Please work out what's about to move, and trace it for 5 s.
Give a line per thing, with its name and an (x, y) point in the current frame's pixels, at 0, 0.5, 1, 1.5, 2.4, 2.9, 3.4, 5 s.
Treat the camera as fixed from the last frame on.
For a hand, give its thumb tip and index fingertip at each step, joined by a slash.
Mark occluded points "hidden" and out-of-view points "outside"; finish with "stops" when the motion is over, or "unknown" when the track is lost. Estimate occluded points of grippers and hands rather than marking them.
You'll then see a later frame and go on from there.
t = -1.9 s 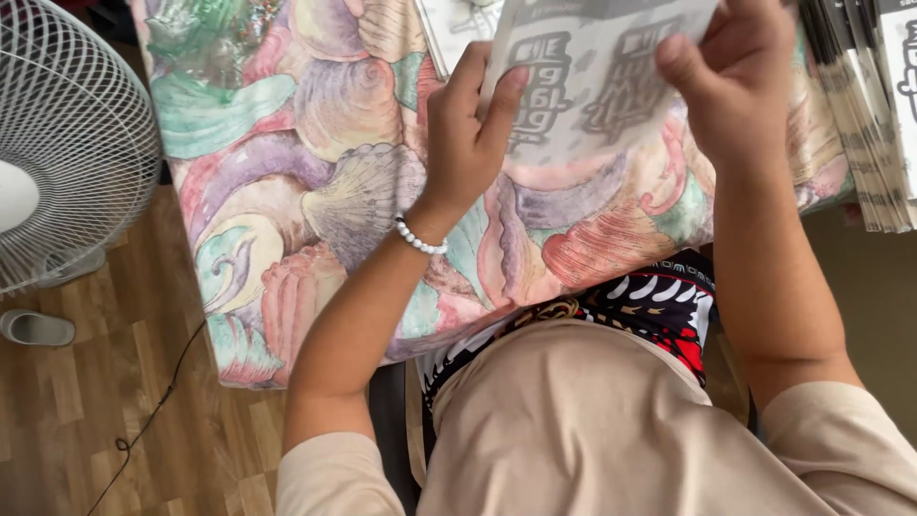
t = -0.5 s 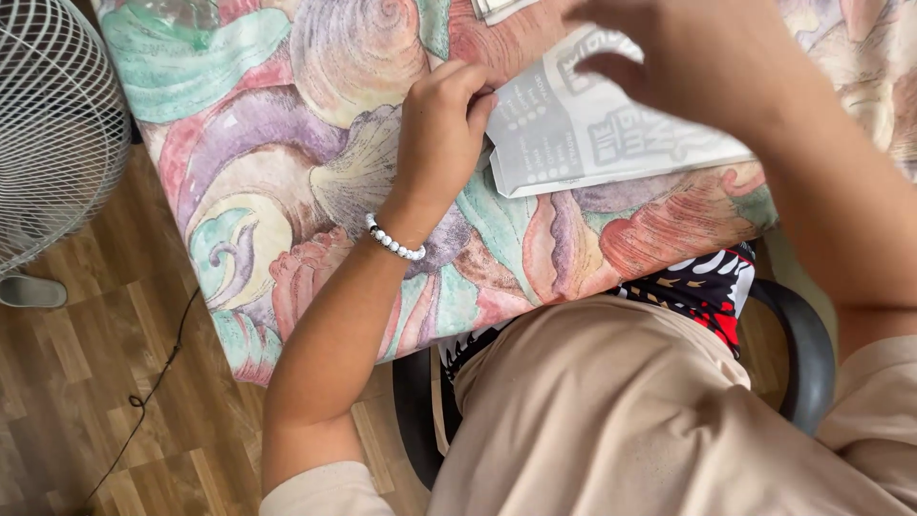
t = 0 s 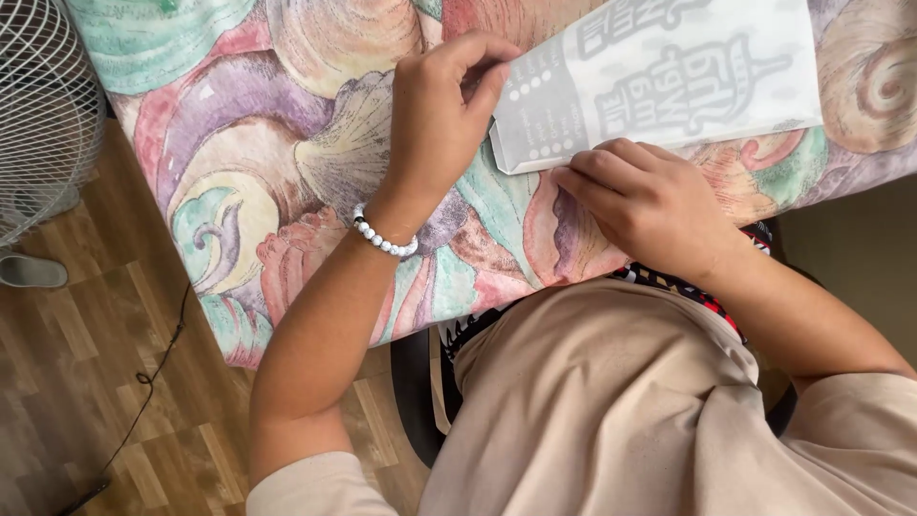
printed shawarma paper wrapper: (659, 75) (679, 93) (676, 90) (661, 93) (672, 96) (682, 97) (681, 95) (653, 96)
left hand: (503, 65)/(520, 55) (529, 159)/(539, 151) (530, 158)/(532, 153) (528, 155)/(530, 158) (526, 161)/(529, 173) (531, 155)/(529, 160) (529, 150)/(527, 164) (527, 177)/(598, 144)
right hand: (578, 181)/(558, 170) (582, 202)/(566, 182) (588, 150)/(569, 152) (590, 152)/(572, 156) (650, 148)/(637, 144) (683, 139)/(673, 137) (712, 132)/(699, 131) (794, 39)/(812, 62)

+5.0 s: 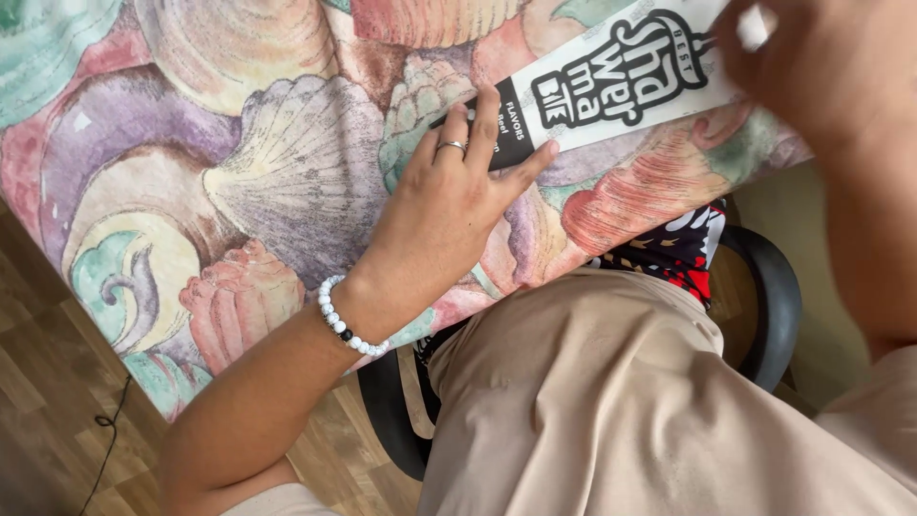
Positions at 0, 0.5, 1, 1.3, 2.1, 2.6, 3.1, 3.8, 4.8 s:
printed shawarma paper wrapper: (609, 82) (635, 74) (676, 51) (676, 41) (637, 46) (679, 46) (691, 41) (763, 82) outside
left hand: (482, 180)/(555, 138) (503, 155)/(544, 136) (493, 152)/(532, 143) (503, 155)/(542, 127) (524, 158)/(553, 138) (488, 169)/(524, 123) (486, 163)/(505, 141) (569, 105)/(562, 97) (655, 85)/(657, 81)
right hand: (749, 1)/(770, 25) (707, 99)/(689, 102) (750, 88)/(720, 98) (725, 100)/(725, 98) outside (724, 112)/(705, 112) (560, 95)/(536, 81) (571, 121)/(636, 100) (805, 120)/(844, 39)

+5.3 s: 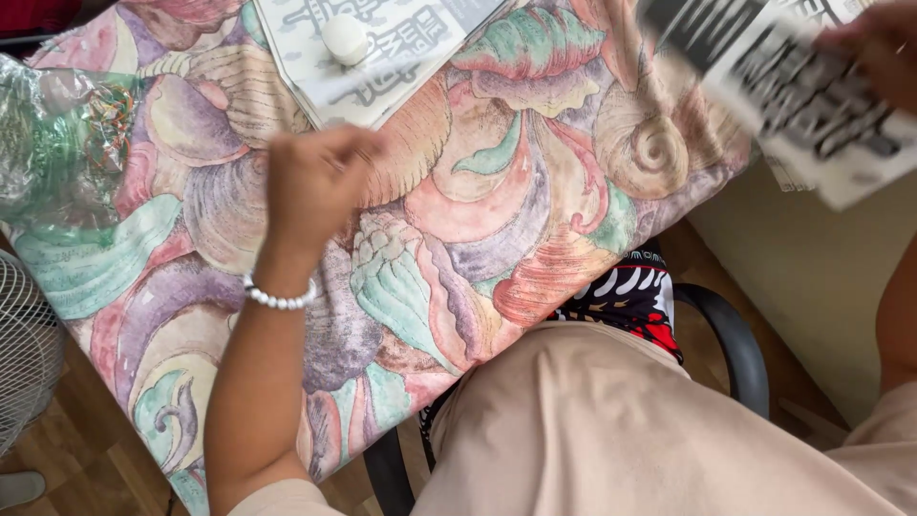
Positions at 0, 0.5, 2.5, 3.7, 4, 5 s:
printed shawarma paper wrapper: (795, 89) (789, 27) hidden hidden hidden hidden
printed shawarma paper wrapper: (372, 43) (357, 51) (387, 41) (376, 87) (384, 90) (360, 118)
left hand: (382, 140)/(394, 149) (368, 137)/(339, 106) (338, 92)/(329, 106) (349, 206)/(329, 187) (293, 180)/(260, 181) (288, 191)/(290, 173)
right hand: (810, 92)/(786, 82) (406, 118)/(373, 37) (349, 61)/(350, 37) (466, 11)/(455, 9) (467, 17)/outside (454, 55)/(450, 20)

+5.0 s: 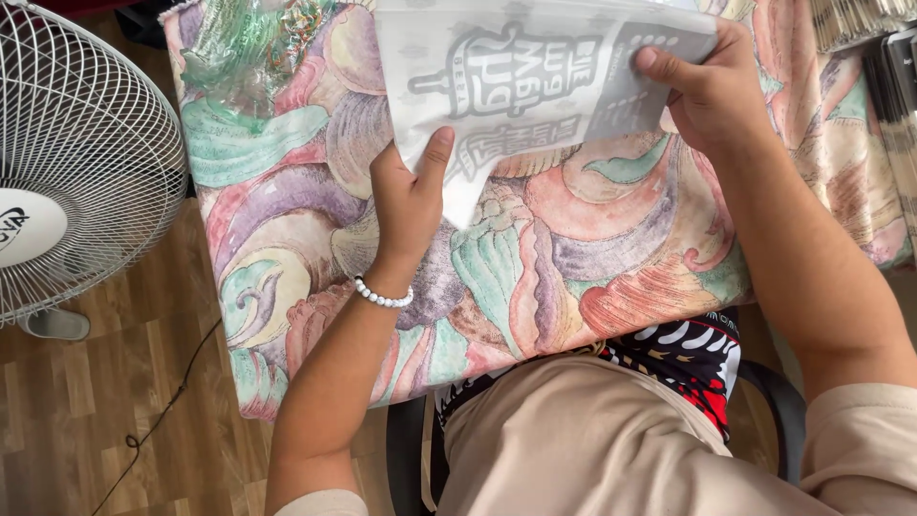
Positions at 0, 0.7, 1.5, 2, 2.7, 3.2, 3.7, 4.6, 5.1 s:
printed shawarma paper wrapper: (537, 89) (535, 94) (534, 99) (535, 98) (517, 111) (515, 111) (575, 246) (558, 242) (554, 246)
left hand: (447, 133)/(449, 120) (453, 139)/(449, 127) (441, 139)/(447, 125) (439, 139)/(443, 120) (445, 147)/(449, 122) (449, 151)/(457, 131) (439, 194)/(422, 154) (470, 168)/(470, 163) (473, 166)/(453, 178)
right hand: (639, 61)/(644, 30) (616, 83)/(628, 36) (613, 87)/(626, 39) (618, 88)/(636, 36) (544, 50)/(550, 44) (559, 36)/(564, 44) (546, 157)/(538, 156) (566, 151)/(552, 159) (576, 175)/(534, 165)

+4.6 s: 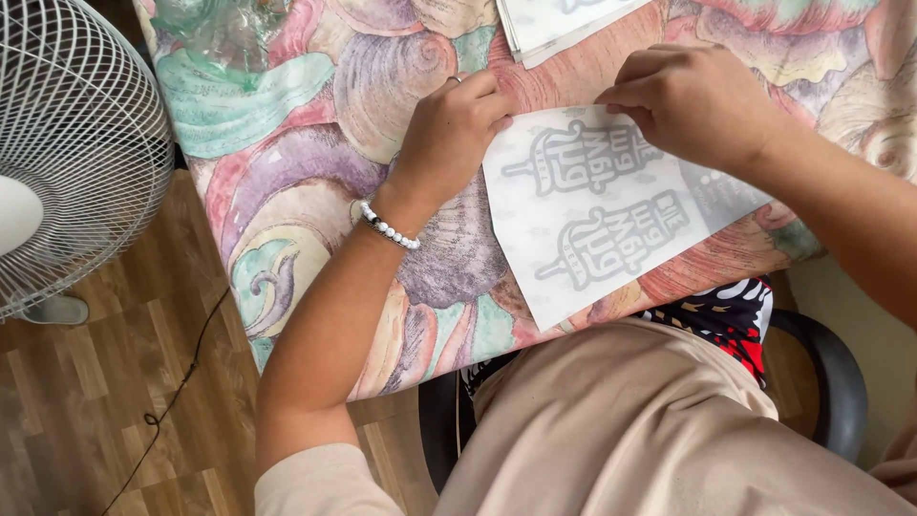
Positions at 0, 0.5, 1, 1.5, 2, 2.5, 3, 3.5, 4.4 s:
printed shawarma paper wrapper: (609, 204) (607, 209) (603, 208) (610, 209) (624, 206) (629, 201) (627, 206) (627, 208) (615, 197)
left hand: (506, 121)/(507, 115) (513, 119)/(490, 134) (510, 122)/(502, 133) (473, 127)/(472, 136) (524, 167)/(539, 119) (530, 175)/(544, 120) (528, 171)/(575, 120) (524, 153)/(585, 115) (508, 148)/(565, 105)
right hand: (618, 96)/(600, 105) (630, 124)/(580, 115) (627, 125)/(569, 118) (620, 112)/(538, 118) (624, 120)/(570, 115) (729, 87)/(690, 91) (732, 106)/(652, 108) (716, 110)/(630, 112) (650, 126)/(640, 111)

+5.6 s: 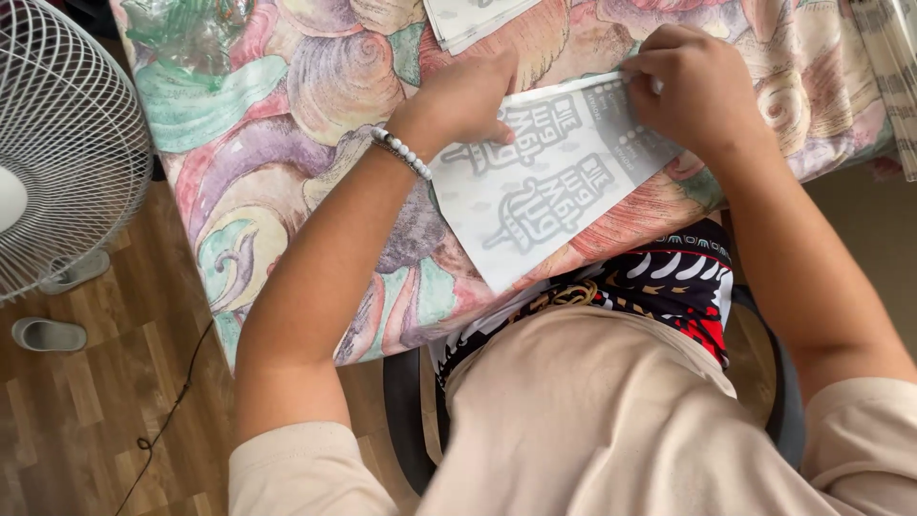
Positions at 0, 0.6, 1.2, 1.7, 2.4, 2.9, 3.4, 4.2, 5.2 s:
printed shawarma paper wrapper: (552, 172) (579, 32) (636, 114) (593, 134) (613, 127) (613, 131) (593, 131) (591, 129) (602, 134)
left hand: (508, 144)/(501, 94) (498, 93)/(497, 88) (396, 129)/(459, 110) (469, 117)/(474, 107) (492, 178)/(499, 170) (491, 193)/(496, 191) (462, 173)/(449, 151) (481, 182)/(483, 174) (487, 191)/(487, 198)
right hand: (644, 74)/(619, 69) (623, 52)/(626, 22) (622, 74)/(645, 69) (553, 92)/(553, 69) (547, 223)/(534, 193) (534, 192)/(524, 187) (530, 185)/(527, 182) (534, 184)/(527, 181) (588, 174)/(581, 173)

